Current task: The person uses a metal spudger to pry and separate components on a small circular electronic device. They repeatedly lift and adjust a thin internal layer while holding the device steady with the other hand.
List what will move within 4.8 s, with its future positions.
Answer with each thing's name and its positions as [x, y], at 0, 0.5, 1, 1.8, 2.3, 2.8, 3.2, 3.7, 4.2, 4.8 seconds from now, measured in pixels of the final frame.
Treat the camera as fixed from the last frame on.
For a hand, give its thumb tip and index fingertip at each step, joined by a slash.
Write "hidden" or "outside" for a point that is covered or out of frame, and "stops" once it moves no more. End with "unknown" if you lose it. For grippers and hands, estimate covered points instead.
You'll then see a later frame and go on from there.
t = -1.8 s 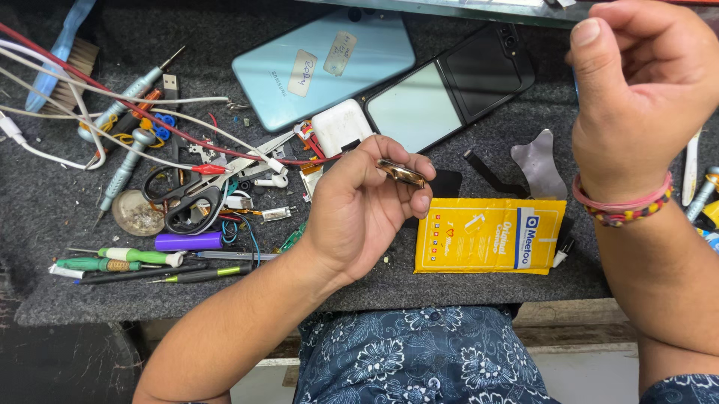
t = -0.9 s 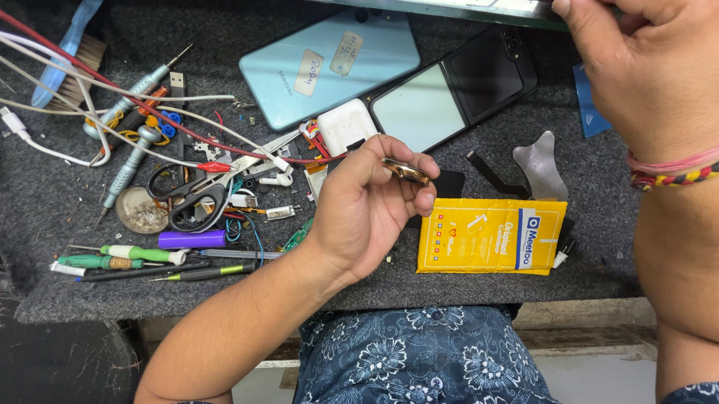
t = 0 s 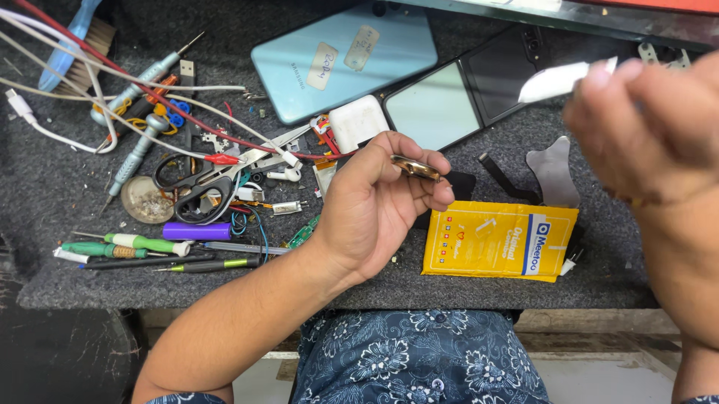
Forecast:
round gold smartwatch body: [417, 168] [406, 164] [403, 161] [408, 163] [416, 170] [423, 170] stops
thin metal blade spudger: [564, 80] [427, 180] [419, 176] [453, 181] [450, 178] [429, 185] [427, 183] stops
left hand: [397, 158]/[415, 157] [384, 165]/[401, 145] [387, 170]/[398, 143] [388, 163]/[406, 146] [398, 162]/[424, 154] [406, 173]/[427, 161] [405, 173]/[427, 161] [403, 166]/[425, 164] [404, 164]/[427, 165] [400, 161]/[423, 160]
right hand: [583, 102]/[572, 87] [461, 187]/[449, 177] [455, 189]/[443, 174] [473, 185]/[483, 176] [478, 191]/[465, 168] [444, 199]/[448, 190] [443, 195]/[444, 187] [457, 201]/[431, 182] [449, 187]/[439, 182] [455, 192]/[437, 182]

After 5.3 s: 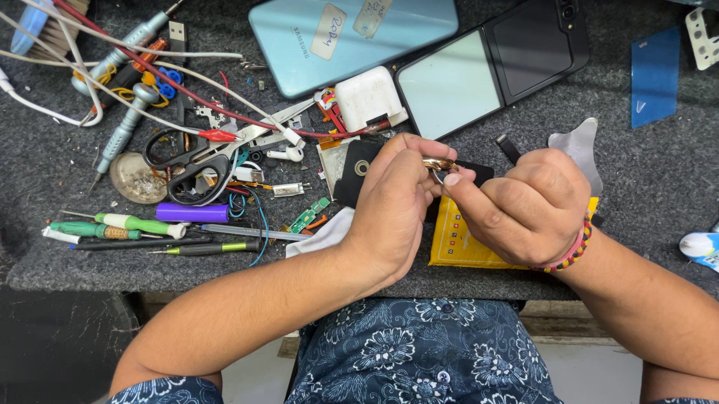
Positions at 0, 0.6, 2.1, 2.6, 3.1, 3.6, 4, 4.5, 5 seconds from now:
round gold smartwatch body: [439, 166] [440, 168] [459, 186] [446, 178] [441, 188] [445, 179] [444, 161] [468, 156] [461, 190]
thin metal blade spudger: [442, 176] [444, 176] hidden hidden [436, 205] [448, 192] [458, 182] [496, 173] [491, 185]
left hand: [420, 155]/[442, 155] [425, 163]/[447, 157] [450, 175]/[464, 185] [442, 159]/[461, 180] [430, 176]/[447, 172] [430, 171]/[453, 168] [425, 156]/[454, 151] [461, 173]/[484, 125] [472, 202]/[489, 165]
right hand: [469, 188]/[448, 179] [470, 185]/[450, 176] [469, 195]/[471, 192] [457, 193]/[455, 190] [446, 203]/[446, 204] [450, 191]/[458, 192] [462, 186]/[475, 186] [502, 174]/[514, 169] [498, 191]/[511, 183]

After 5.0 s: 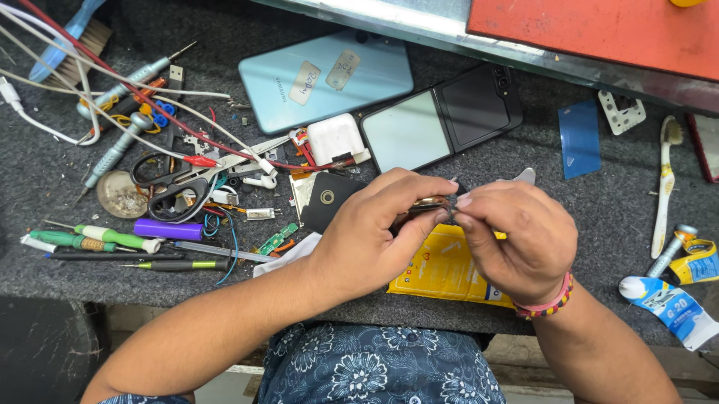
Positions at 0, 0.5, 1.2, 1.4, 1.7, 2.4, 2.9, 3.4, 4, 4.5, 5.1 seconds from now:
round gold smartwatch body: [427, 206] [432, 207] [433, 208] [435, 212] [435, 216] [436, 225] [436, 231] [433, 234] [426, 221] [420, 202] [420, 206]
left hand: [437, 218]/[450, 186] [439, 221]/[451, 190] [440, 225]/[451, 193] [441, 228]/[452, 201] [443, 232]/[451, 206] [445, 242]/[453, 216] [430, 247]/[447, 224] [427, 250]/[443, 226] [432, 230]/[426, 201] [429, 216]/[419, 186] [445, 226]/[423, 195]
right hand: [459, 210]/[469, 202] [454, 213]/[467, 207] [458, 207]/[462, 202] [462, 213]/[465, 210] [464, 218]/[467, 209] [467, 228]/[468, 221] [467, 236]/[467, 230] [466, 242]/[462, 231] [455, 233]/[451, 225] [450, 214]/[453, 206] [450, 208]/[452, 197]

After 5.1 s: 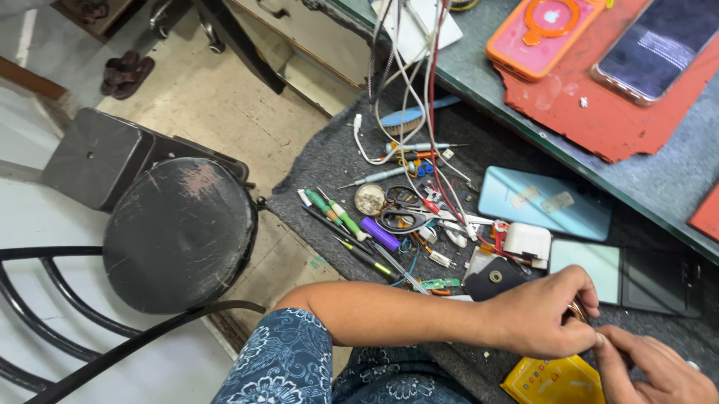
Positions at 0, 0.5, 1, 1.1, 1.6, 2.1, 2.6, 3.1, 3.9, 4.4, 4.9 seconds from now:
round gold smartwatch body: [576, 311] [587, 307] [592, 307] [593, 307] [593, 306] [593, 297] [604, 302] [613, 310] [611, 311] [608, 313] [608, 322]
thin metal blade spudger: hidden hidden hidden hidden hidden hidden [631, 320] [634, 327] [626, 324] [620, 326] [613, 338]
left hand: [595, 339]/[582, 306] [595, 324]/[583, 303] [595, 315]/[587, 304] [595, 315]/[587, 305] [597, 317]/[590, 304] [599, 310]/[594, 296] [604, 314]/[621, 303] [609, 320]/[627, 307] [605, 321]/[625, 306] [603, 321]/[623, 308] [602, 331]/[620, 321]
right hand: [597, 334]/[603, 327] [603, 326]/[615, 328] [616, 325]/[625, 321] [615, 325]/[627, 319] [611, 323]/[623, 321] [610, 325]/[617, 317] [627, 328]/[649, 325] [634, 335]/[651, 331] [627, 334]/[642, 328] [625, 338]/[637, 330] [624, 353]/[630, 342]

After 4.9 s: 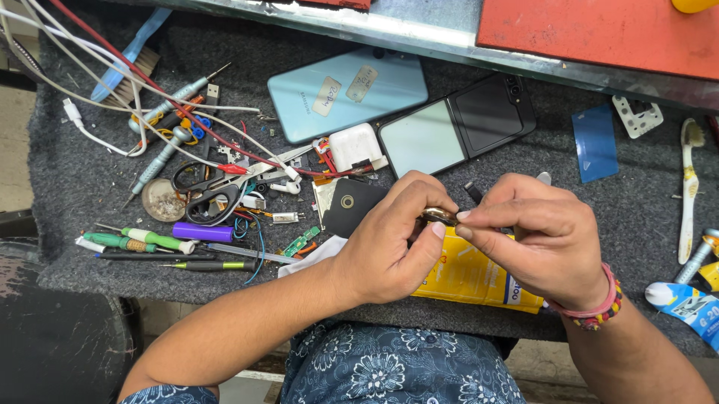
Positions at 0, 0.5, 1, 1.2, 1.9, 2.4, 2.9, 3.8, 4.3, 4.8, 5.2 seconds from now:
round gold smartwatch body: [438, 217] [435, 222] [426, 219] [420, 216] [409, 194] [405, 196] [413, 205] [403, 197] [394, 186] [393, 189] [386, 190]
thin metal blade spudger: [454, 224] [451, 229] [437, 230] [430, 228] [421, 210] [416, 210] [426, 226] [416, 214] [415, 207] [404, 199] [396, 199]
left hand: [437, 230]/[448, 209] [438, 237]/[444, 214] [426, 233]/[434, 212] [420, 228]/[431, 207] [403, 192]/[417, 187] [398, 201]/[413, 186] [407, 214]/[421, 197] [403, 206]/[414, 184] [377, 183]/[398, 173] [376, 183]/[397, 173] [370, 189]/[384, 178]
right hand: [469, 232]/[467, 220] [467, 240]/[462, 227] [459, 243]/[449, 226] [448, 241]/[443, 224] [429, 217]/[433, 221] [426, 221]/[422, 220] [442, 238]/[437, 222] [433, 227]/[427, 213] [423, 220]/[427, 219] [419, 211]/[411, 207] [415, 214]/[400, 206]

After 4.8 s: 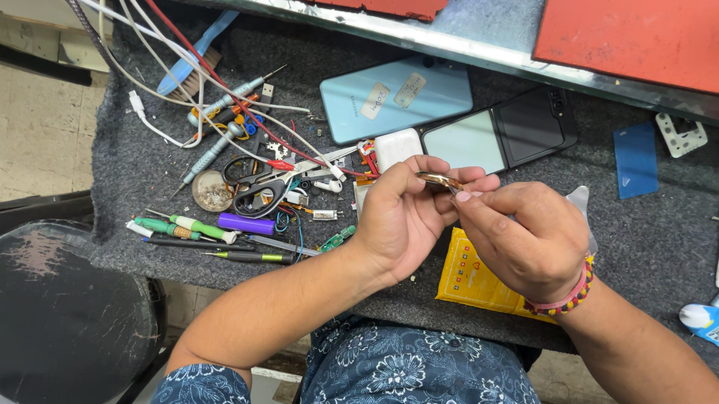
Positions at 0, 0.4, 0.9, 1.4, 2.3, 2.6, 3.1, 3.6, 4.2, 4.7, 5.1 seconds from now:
round gold smartwatch body: [439, 182] [432, 183] [433, 187] [430, 185] [433, 183] [433, 179] [433, 181] [434, 185] [438, 186] [464, 183] [455, 184]
thin metal blade spudger: [454, 191] [444, 190] [446, 192] [443, 191] [450, 189] [452, 190] [448, 189] [442, 192] [447, 194] [459, 193] [468, 196]
left hand: [424, 175]/[444, 167] [417, 181]/[431, 171] [417, 180]/[432, 177] [416, 183]/[428, 173] [418, 176]/[433, 173] [416, 171]/[433, 171] [420, 178]/[436, 173] [418, 186]/[429, 171] [422, 185]/[436, 172] [447, 183]/[462, 174] [434, 182]/[447, 171]
right hand: [466, 204]/[462, 198] [460, 207]/[450, 197] [467, 204]/[456, 198] [457, 205]/[447, 198] [461, 200]/[459, 195] [462, 200]/[461, 196] [460, 197]/[454, 196] [460, 210]/[445, 194] [461, 198]/[454, 197] [484, 204]/[472, 199] [485, 205]/[477, 202]

